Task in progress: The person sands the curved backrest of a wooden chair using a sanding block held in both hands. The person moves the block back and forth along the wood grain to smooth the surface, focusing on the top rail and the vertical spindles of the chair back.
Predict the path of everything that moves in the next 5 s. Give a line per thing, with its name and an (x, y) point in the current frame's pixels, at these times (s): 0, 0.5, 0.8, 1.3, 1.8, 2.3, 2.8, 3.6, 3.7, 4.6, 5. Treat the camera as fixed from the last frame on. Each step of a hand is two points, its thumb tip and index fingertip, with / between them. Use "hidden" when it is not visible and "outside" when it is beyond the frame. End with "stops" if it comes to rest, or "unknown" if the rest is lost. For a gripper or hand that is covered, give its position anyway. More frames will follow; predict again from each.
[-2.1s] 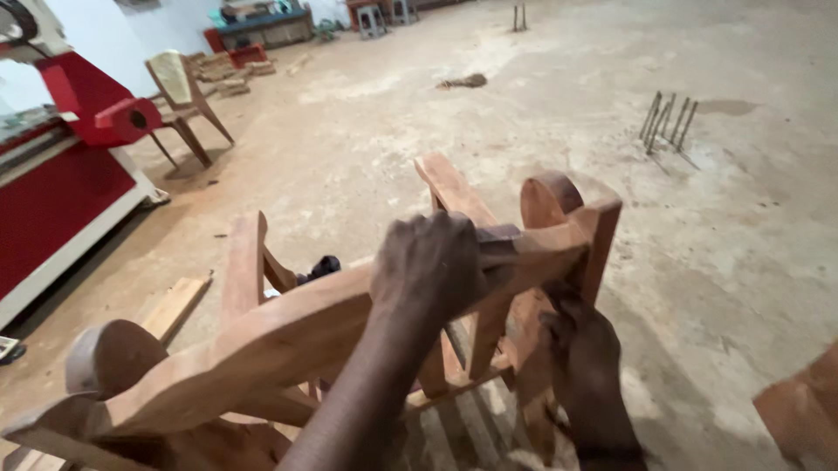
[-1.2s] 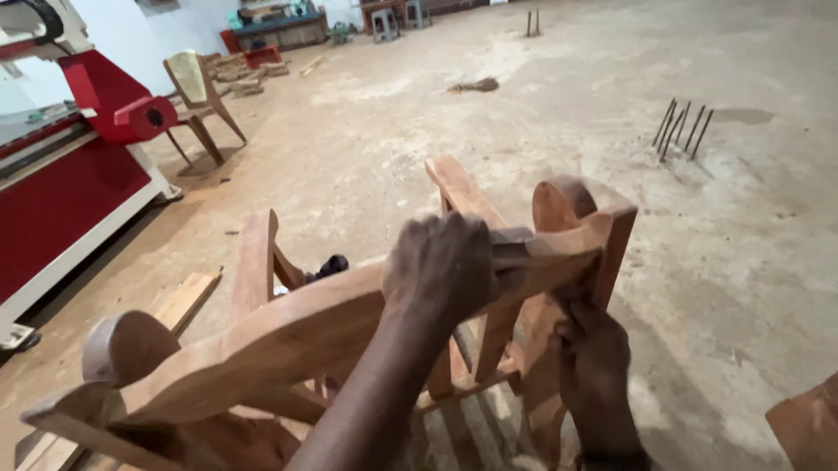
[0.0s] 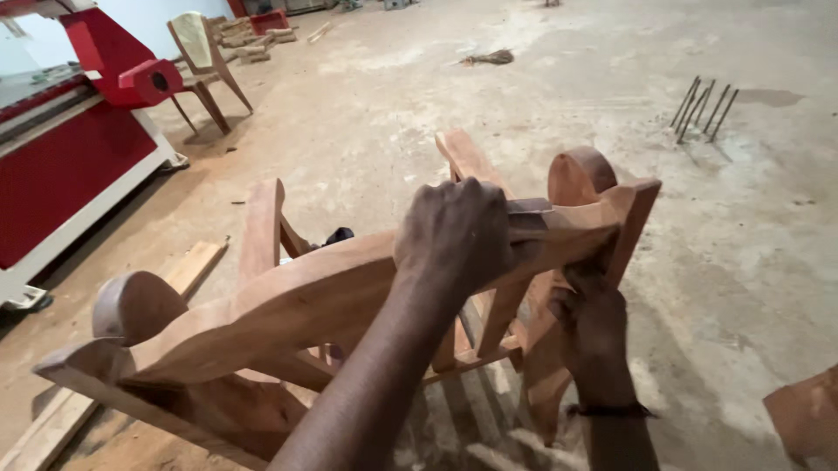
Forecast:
small dark folded sandpaper: (581, 273) (570, 280) (566, 280) (557, 285) (562, 280) (568, 278) (560, 308) (524, 287) (522, 289) (528, 289) (541, 285)
right hand: (579, 269)/(572, 264) (577, 286)/(565, 273) (569, 283)/(565, 266) (558, 294)/(556, 283) (586, 288)/(569, 276) (580, 278)/(566, 264) (593, 319)/(576, 309) (545, 282)/(545, 271) (548, 291)/(540, 278) (546, 283)/(543, 283) (565, 289)/(554, 283)

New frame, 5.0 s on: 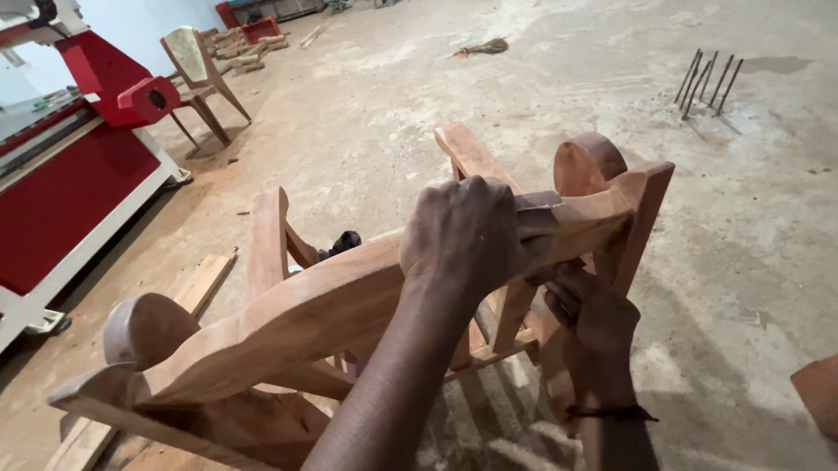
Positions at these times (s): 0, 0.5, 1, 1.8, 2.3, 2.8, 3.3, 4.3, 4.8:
small dark folded sandpaper: (549, 273) (509, 287) (549, 270) (562, 265) (526, 283) (507, 291) (549, 278) (492, 304) (526, 286)
left hand: (543, 236)/(486, 241) (542, 230)/(485, 240) (547, 242)/(482, 237) (530, 227)/(484, 234) (536, 238)/(491, 230) (537, 226)/(487, 235) (539, 235)/(496, 232) stops
right hand: (574, 276)/(562, 270) (534, 286)/(532, 289) (561, 272)/(552, 272) (557, 289)/(549, 283) (556, 291)/(545, 282) (557, 287)/(538, 284) (573, 280)/(567, 271) (511, 306)/(499, 296) (530, 303)/(517, 299)

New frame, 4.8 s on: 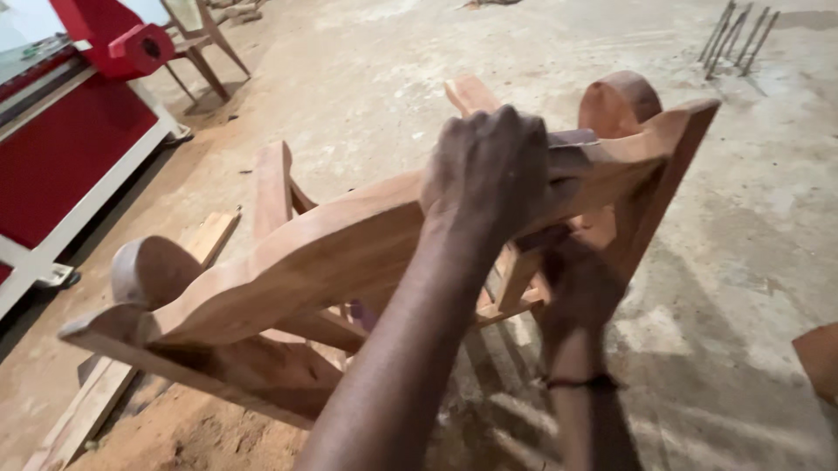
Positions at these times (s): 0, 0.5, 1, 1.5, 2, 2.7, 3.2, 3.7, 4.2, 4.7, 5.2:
wide folded maroon sandpaper: (567, 152) (564, 155) (556, 148) (565, 147) (563, 151) (564, 152) (564, 154) (562, 152) (558, 152) (525, 180) (329, 220)
small dark folded sandpaper: (537, 239) (527, 240) (501, 244) (559, 225) (573, 221) (564, 229) (583, 221) (547, 233) (512, 250) (499, 258) (504, 250)
left hand: (567, 177)/(515, 172) (565, 186)/(513, 173) (555, 181)/(503, 175) (566, 178)/(513, 174) (562, 185)/(510, 173) (571, 190)/(513, 174) (564, 191)/(509, 181) (570, 187)/(506, 176) (555, 167)/(505, 178) (510, 187)/(490, 162) (354, 230)/(308, 234)
right hand: (540, 256)/(526, 253) (538, 258)/(542, 247) (521, 261)/(510, 252) (577, 231)/(565, 224) (592, 224)/(580, 218) (583, 233)/(570, 225) (615, 222)/(603, 210) (578, 232)/(559, 230) (542, 242)/(531, 244) (517, 264)/(507, 258) (542, 251)/(525, 242)

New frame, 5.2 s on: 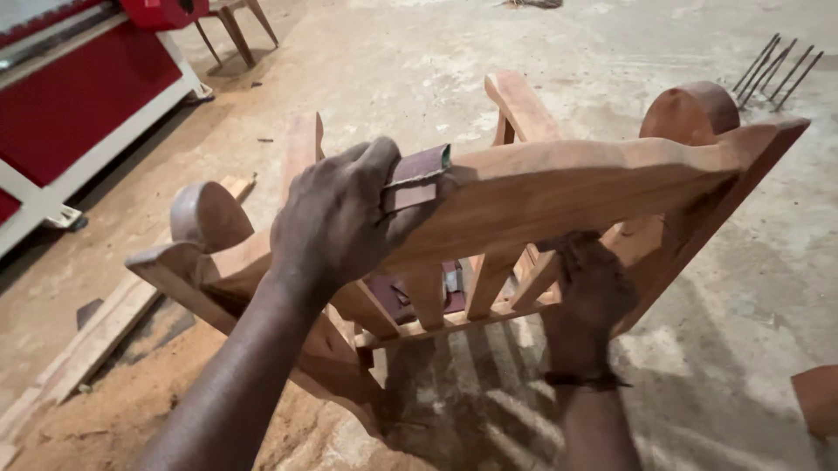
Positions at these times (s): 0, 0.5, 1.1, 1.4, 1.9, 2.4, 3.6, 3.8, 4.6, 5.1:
wide folded maroon sandpaper: (412, 179) (430, 181) (426, 181) (417, 179) (424, 178) (437, 179) (432, 178) (432, 181) (437, 180) (440, 179)
small dark folded sandpaper: (558, 242) (495, 259) (535, 247) (473, 258) (518, 248) (542, 244) (461, 270) (448, 272) (446, 267) (476, 258)
left hand: (438, 193)/(387, 191) (448, 188)/(396, 185) (447, 188)/(395, 187) (440, 186)/(388, 189) (442, 185)/(393, 181) (449, 187)/(399, 180) (451, 186)/(396, 182) (451, 187)/(397, 183) (454, 186)/(402, 182) (454, 187)/(403, 174)
right hand: (597, 248)/(582, 237) (504, 277)/(504, 264) (527, 251)/(518, 250) (496, 263)/(485, 274) (515, 257)/(508, 242) (544, 258)/(550, 239) (483, 265)/(468, 265) (471, 263)/(461, 262) (465, 259)/(453, 262) (501, 265)/(492, 266)

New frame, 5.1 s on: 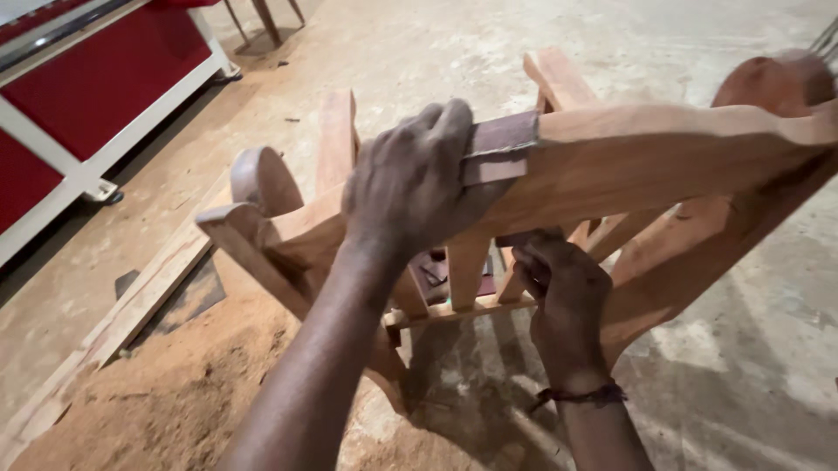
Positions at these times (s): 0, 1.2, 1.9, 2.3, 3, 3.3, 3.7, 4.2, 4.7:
small dark folded sandpaper: (519, 238) (588, 223) (532, 237) (533, 237) (502, 245) (521, 236) (515, 231) (542, 252) (531, 233)
right hand: (546, 246)/(535, 247) (620, 222)/(604, 216) (558, 248)/(545, 239) (559, 239)/(547, 239) (531, 245)/(525, 246) (550, 245)/(541, 242) (540, 237)/(531, 233) (570, 240)/(555, 244) (545, 240)/(536, 248)

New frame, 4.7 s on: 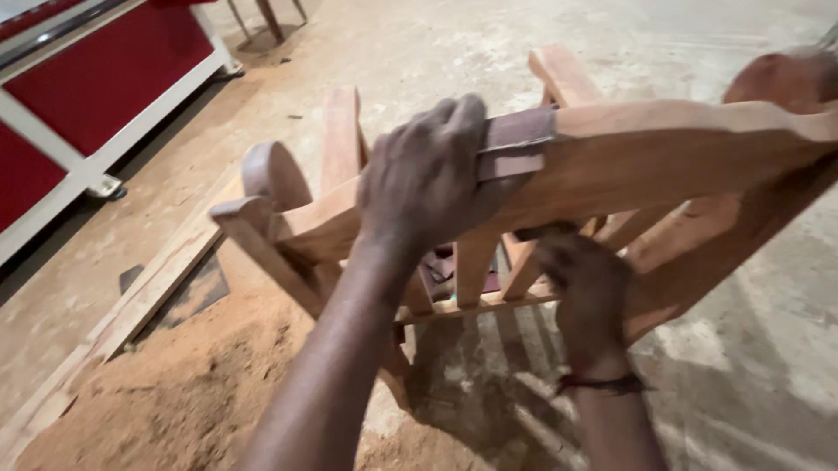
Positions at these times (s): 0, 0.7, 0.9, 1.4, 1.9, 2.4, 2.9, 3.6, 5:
small dark folded sandpaper: (538, 232) (505, 234) (532, 230) (512, 233) (537, 232) (520, 241) (510, 241) (547, 231) (561, 240)
left hand: (529, 148)/(471, 140) (521, 150)/(471, 135) (524, 156)/(468, 130) (527, 147)/(469, 144) (524, 150)/(469, 122) (530, 156)/(469, 151) (530, 168)/(463, 138) (534, 167)/(465, 135) (543, 174)/(471, 144)
right hand: (553, 238)/(543, 246) (530, 237)/(520, 241) (560, 233)/(545, 229) (540, 236)/(530, 233) (552, 237)/(539, 233) (549, 239)/(536, 238) (532, 237)/(517, 230) (563, 232)/(551, 225) (575, 243)/(559, 233)

